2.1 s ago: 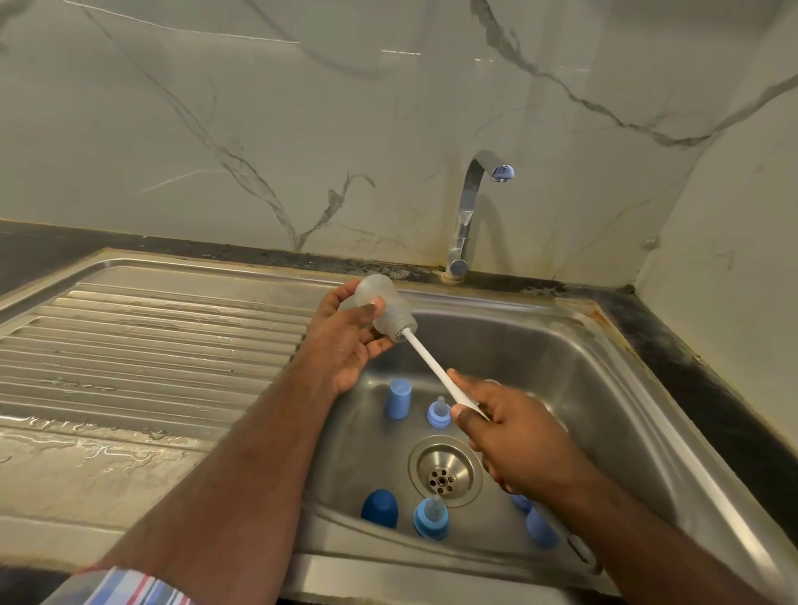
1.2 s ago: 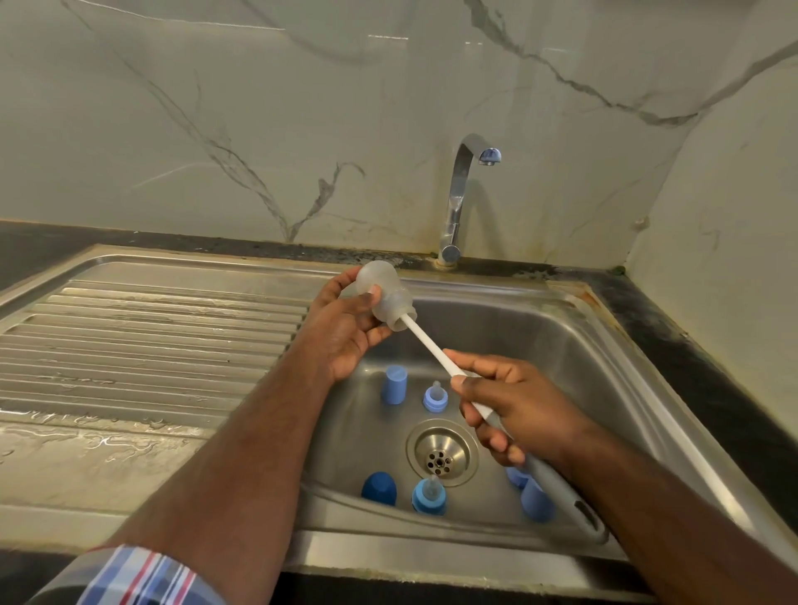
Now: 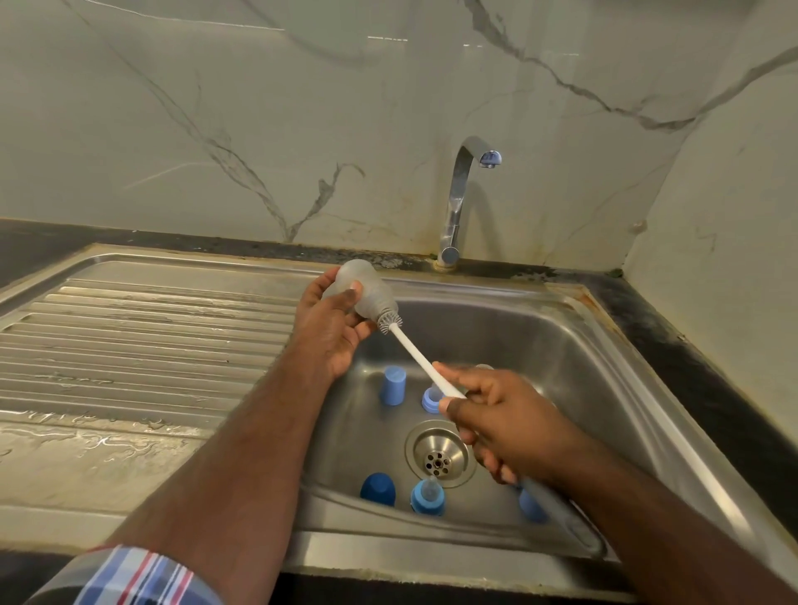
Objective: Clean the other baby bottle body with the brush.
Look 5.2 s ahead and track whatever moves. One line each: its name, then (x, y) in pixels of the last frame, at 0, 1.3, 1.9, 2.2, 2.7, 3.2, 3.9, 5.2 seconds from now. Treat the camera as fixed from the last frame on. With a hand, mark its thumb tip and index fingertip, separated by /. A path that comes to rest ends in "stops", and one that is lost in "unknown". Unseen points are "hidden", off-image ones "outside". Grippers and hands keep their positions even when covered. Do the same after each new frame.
translucent baby bottle body: (367, 291) (386, 293) (384, 315) (378, 309) (378, 303) (376, 303) (399, 287) (380, 302)
white and grey bottle brush: (459, 399) (458, 385) (462, 388) (457, 396) (461, 393) (459, 393) (468, 379) (457, 392)
left hand: (364, 289)/(350, 274) (378, 292)/(373, 275) (383, 281)/(383, 289) (380, 286)/(381, 295) (373, 286)/(374, 288) (372, 291)/(376, 285) (380, 290)/(381, 286) (370, 284)/(373, 283)
right hand: (446, 398)/(426, 357) (444, 387)/(428, 350) (445, 385)/(431, 347) (445, 381)/(425, 358) (447, 381)/(428, 353) (445, 379)/(425, 357) (456, 370)/(444, 334) (443, 378)/(428, 352)

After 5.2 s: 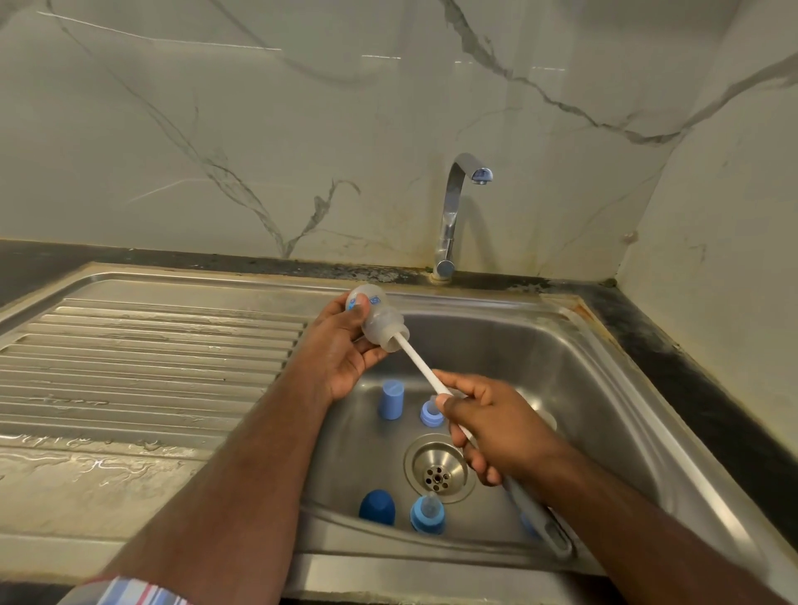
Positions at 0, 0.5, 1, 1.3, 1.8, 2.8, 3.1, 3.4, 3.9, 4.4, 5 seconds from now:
left hand: (366, 299)/(369, 298) (367, 300)/(371, 299) (373, 296)/(380, 301) (371, 303)/(377, 303) (373, 305)/(381, 308) (382, 311)/(375, 302) (381, 311)/(381, 300) (378, 307)/(381, 299) (378, 309)/(377, 299) (371, 306)/(369, 294) (382, 305)/(377, 293)
right hand: (440, 393)/(424, 366) (443, 391)/(426, 369) (443, 391)/(427, 361) (446, 397)/(427, 366) (445, 397)/(428, 365) (444, 397)/(435, 366) (448, 388)/(436, 367) (445, 387)/(430, 363) (445, 389)/(434, 357) stops

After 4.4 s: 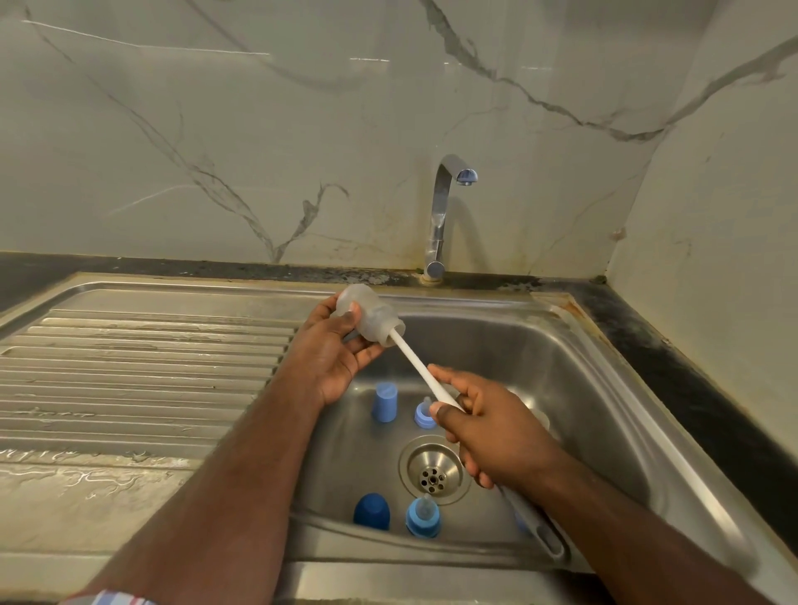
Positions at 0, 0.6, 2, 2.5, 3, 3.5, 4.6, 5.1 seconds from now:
translucent baby bottle body: (369, 313) (379, 317) (387, 326) (388, 329) (382, 323) (387, 329) (380, 326) (379, 315)
left hand: (360, 309)/(358, 297) (371, 309)/(366, 296) (381, 322)/(376, 305) (383, 323)/(377, 305) (374, 319)/(367, 301) (380, 326)/(380, 305) (381, 307)/(379, 312) (372, 304)/(376, 305)

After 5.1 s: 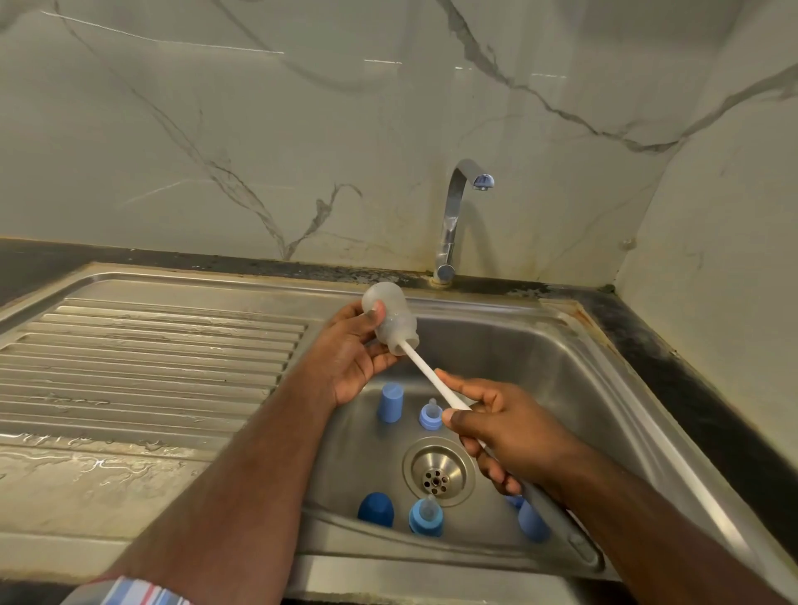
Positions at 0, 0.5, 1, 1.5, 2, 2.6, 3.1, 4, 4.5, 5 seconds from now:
translucent baby bottle body: (390, 316) (388, 312) (385, 315) (379, 315) (373, 314) (365, 310) (339, 308) (370, 312) (385, 311) (372, 318)
white and grey bottle brush: (465, 409) (462, 405) (466, 411) (462, 413) (467, 413) (474, 412) (488, 410) (472, 393) (484, 382) (471, 395)
left hand: (385, 304)/(387, 305) (377, 300)/(388, 302) (377, 305)/(384, 305) (373, 305)/(376, 304) (367, 302)/(364, 304) (361, 302)/(356, 304) (340, 300)/(330, 297) (376, 306)/(361, 304) (388, 311)/(372, 303) (378, 305)/(368, 307)
right hand: (446, 409)/(431, 363) (449, 408)/(428, 362) (450, 408)/(430, 365) (447, 407)/(425, 365) (453, 411)/(431, 372) (453, 403)/(436, 360) (463, 406)/(448, 360) (457, 381)/(451, 332) (467, 371)/(468, 325) (455, 379)/(451, 330)

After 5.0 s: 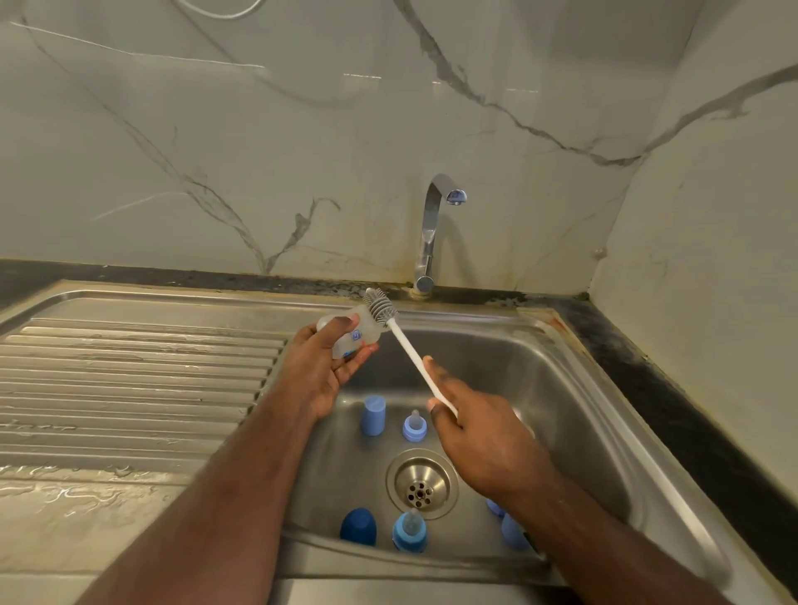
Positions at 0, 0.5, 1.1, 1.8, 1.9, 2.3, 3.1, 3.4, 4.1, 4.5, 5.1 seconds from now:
translucent baby bottle body: (350, 332) (356, 328) (364, 334) (363, 332) (366, 334) (370, 329) (366, 330) (357, 325) (367, 331) (351, 317) (331, 317)
white and grey bottle brush: (449, 407) (461, 395) (459, 395) (463, 399) (468, 402) (478, 398) (463, 399) (474, 399) (478, 398) (478, 400) (463, 409)
left hand: (356, 318)/(346, 321) (357, 313)/(356, 320) (361, 312)/(364, 325) (370, 323)/(350, 324) (375, 331)/(353, 323) (380, 348)/(361, 314) (370, 329)/(357, 313) (369, 336)/(342, 308) (377, 350)/(359, 309) (357, 334)/(330, 300) (341, 316)/(322, 310)
right hand: (433, 392)/(428, 343) (444, 383)/(443, 333) (439, 380)/(440, 330) (442, 386)/(441, 335) (445, 387)/(444, 337) (453, 383)/(457, 335) (447, 394)/(441, 378) (449, 382)/(443, 339) (455, 378)/(449, 338) (454, 381)/(447, 342) (437, 395)/(419, 358)

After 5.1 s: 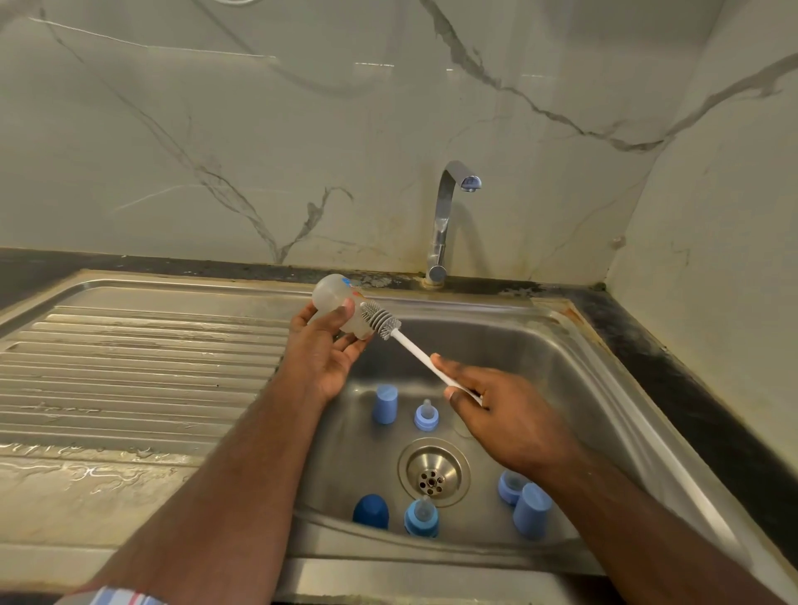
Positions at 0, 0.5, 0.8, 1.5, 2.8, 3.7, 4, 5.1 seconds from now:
left hand: (354, 304)/(335, 299) (356, 305)/(347, 303) (355, 306)/(354, 304) (360, 296)/(356, 300) (349, 300)/(362, 301) (356, 299)/(363, 305) (355, 302)/(365, 305) (341, 296)/(350, 304)

